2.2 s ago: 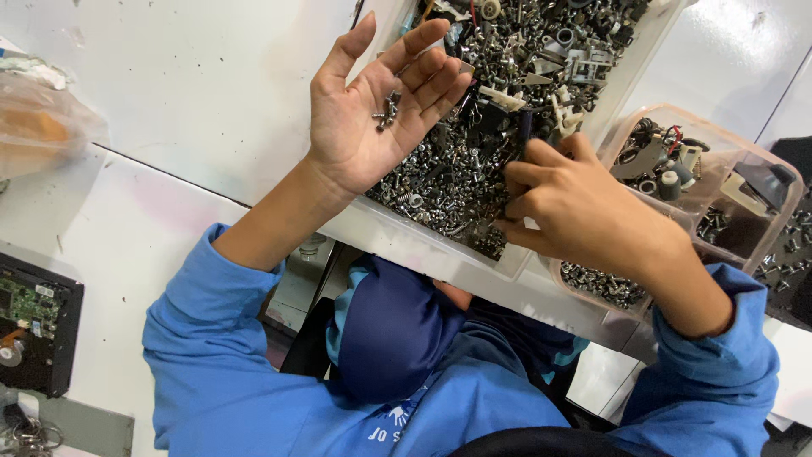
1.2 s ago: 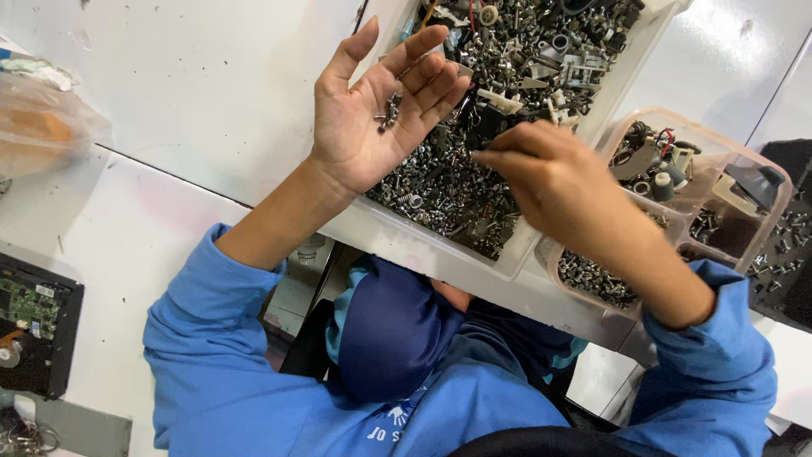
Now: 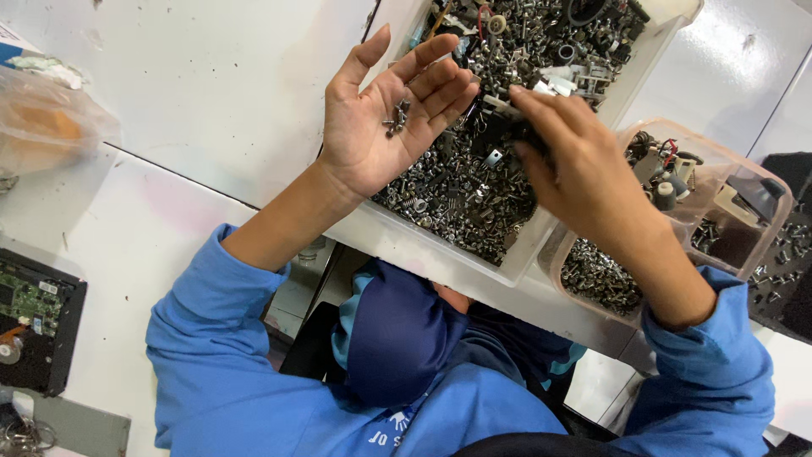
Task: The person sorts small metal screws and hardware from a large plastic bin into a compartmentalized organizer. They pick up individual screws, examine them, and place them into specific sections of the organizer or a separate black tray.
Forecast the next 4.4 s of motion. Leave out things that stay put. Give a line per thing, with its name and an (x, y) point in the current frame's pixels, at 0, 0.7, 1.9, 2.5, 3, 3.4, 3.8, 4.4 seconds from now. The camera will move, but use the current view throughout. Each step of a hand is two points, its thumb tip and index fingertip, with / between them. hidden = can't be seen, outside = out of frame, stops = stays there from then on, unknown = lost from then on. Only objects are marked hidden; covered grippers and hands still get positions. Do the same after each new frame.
white plastic mechanism part: (501, 107) (431, 226) (443, 233) stops
right hand: (519, 146)/(513, 86) (491, 254)/(428, 238) (530, 94)/(538, 89) (532, 103)/(525, 95) (526, 119)/(531, 109) (517, 179)/(501, 137) (521, 193)/(518, 126) (532, 182)/(536, 166)

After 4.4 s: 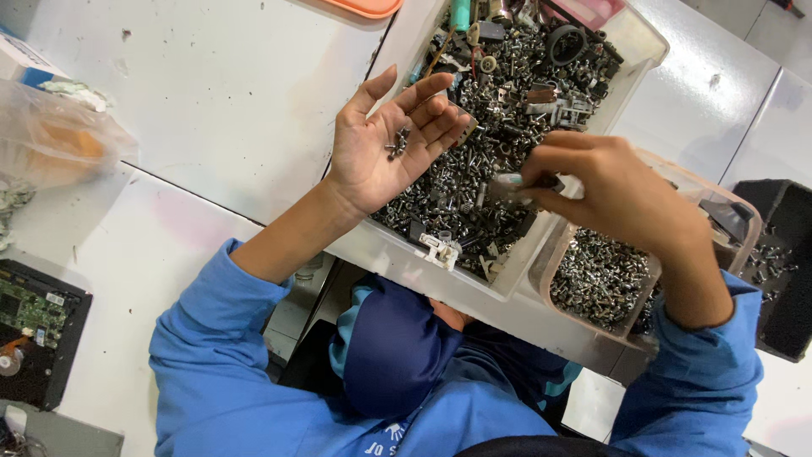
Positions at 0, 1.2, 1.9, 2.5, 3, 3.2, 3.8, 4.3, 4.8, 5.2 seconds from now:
handful of small screws: (397, 145) (398, 143) (399, 143) (400, 143) (401, 143) (402, 142) (400, 143) (401, 143) (434, 170) (449, 183)
green and purple solder wick spool: (511, 187) (581, 64) stops
left hand: (395, 75)/(449, 80) (395, 73)/(448, 80) (395, 73)/(448, 82) (396, 73)/(447, 81) (397, 74)/(445, 82) (397, 74)/(446, 79) (396, 73)/(446, 82) (397, 74)/(445, 83) (444, 103)/(501, 109) (464, 123)/(521, 133)
right hand: (521, 202)/(524, 187) (542, 147)/(540, 139) (524, 201)/(522, 176) (527, 182)/(520, 172) (511, 240)/(513, 210) (508, 186)/(524, 169) (516, 167)/(516, 150) (503, 232)/(510, 217) (515, 175)/(521, 172) (525, 183)/(544, 186)

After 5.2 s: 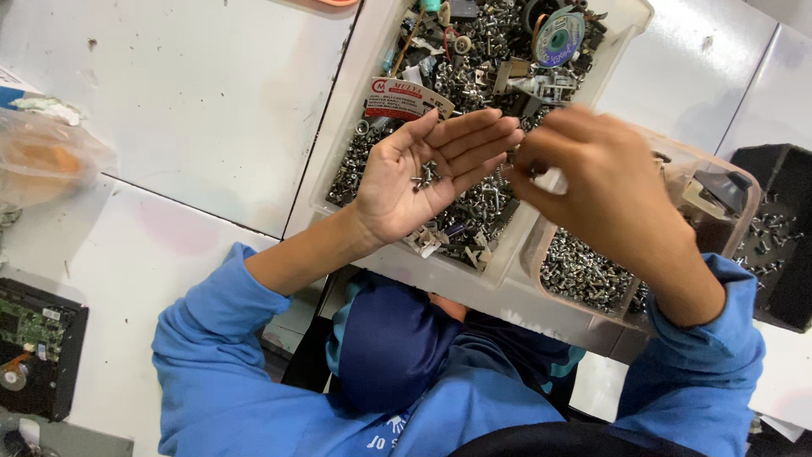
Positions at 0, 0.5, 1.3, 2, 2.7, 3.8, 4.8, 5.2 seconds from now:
handful of small screws: (425, 175) (417, 174) (424, 183) (416, 181) (416, 182) (417, 184) (401, 161) (400, 162)
left hand: (436, 111)/(495, 118) (427, 113)/(480, 119) (434, 127)/(488, 133) (429, 126)/(470, 139) (429, 128)/(473, 139) (438, 178)/(485, 118) (420, 151)/(463, 91) (422, 154)/(465, 94)
right hand: (506, 169)/(525, 170) (501, 220)/(507, 208) (494, 143)/(484, 142) (506, 220)/(509, 210) (534, 126)/(536, 122) (483, 184)/(485, 167) (482, 191)/(481, 170) (481, 185)/(473, 169)

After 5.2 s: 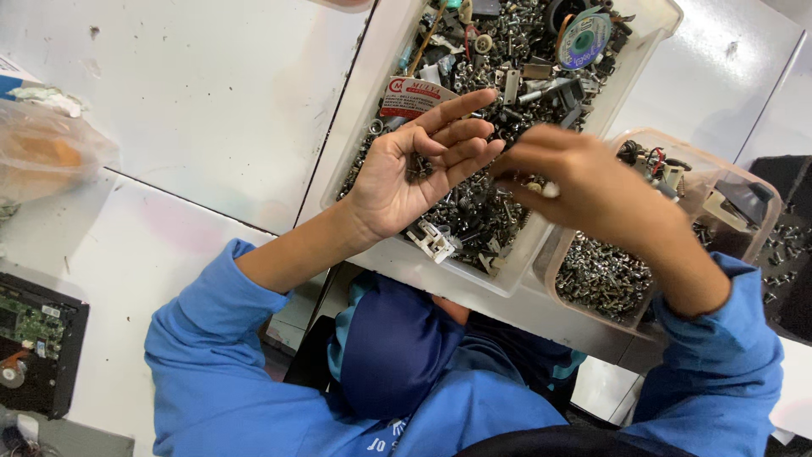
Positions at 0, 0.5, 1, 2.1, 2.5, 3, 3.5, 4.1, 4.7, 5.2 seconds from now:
left hand: (441, 158)/(488, 97) (443, 161)/(488, 99) (443, 158)/(485, 100) (441, 151)/(482, 109) (441, 152)/(475, 112) (410, 121)/(469, 102) (417, 123)/(469, 106) (412, 111)/(465, 102) (414, 103)/(463, 100) (414, 104)/(465, 103)
right hand: (500, 192)/(492, 175) (544, 117)/(544, 110) (556, 103)/(563, 93) (499, 217)/(481, 210) (490, 198)/(487, 189) (482, 196)/(482, 175) (505, 182)/(510, 166) (496, 206)/(493, 189) (468, 178)/(480, 140) (476, 149)/(488, 150)

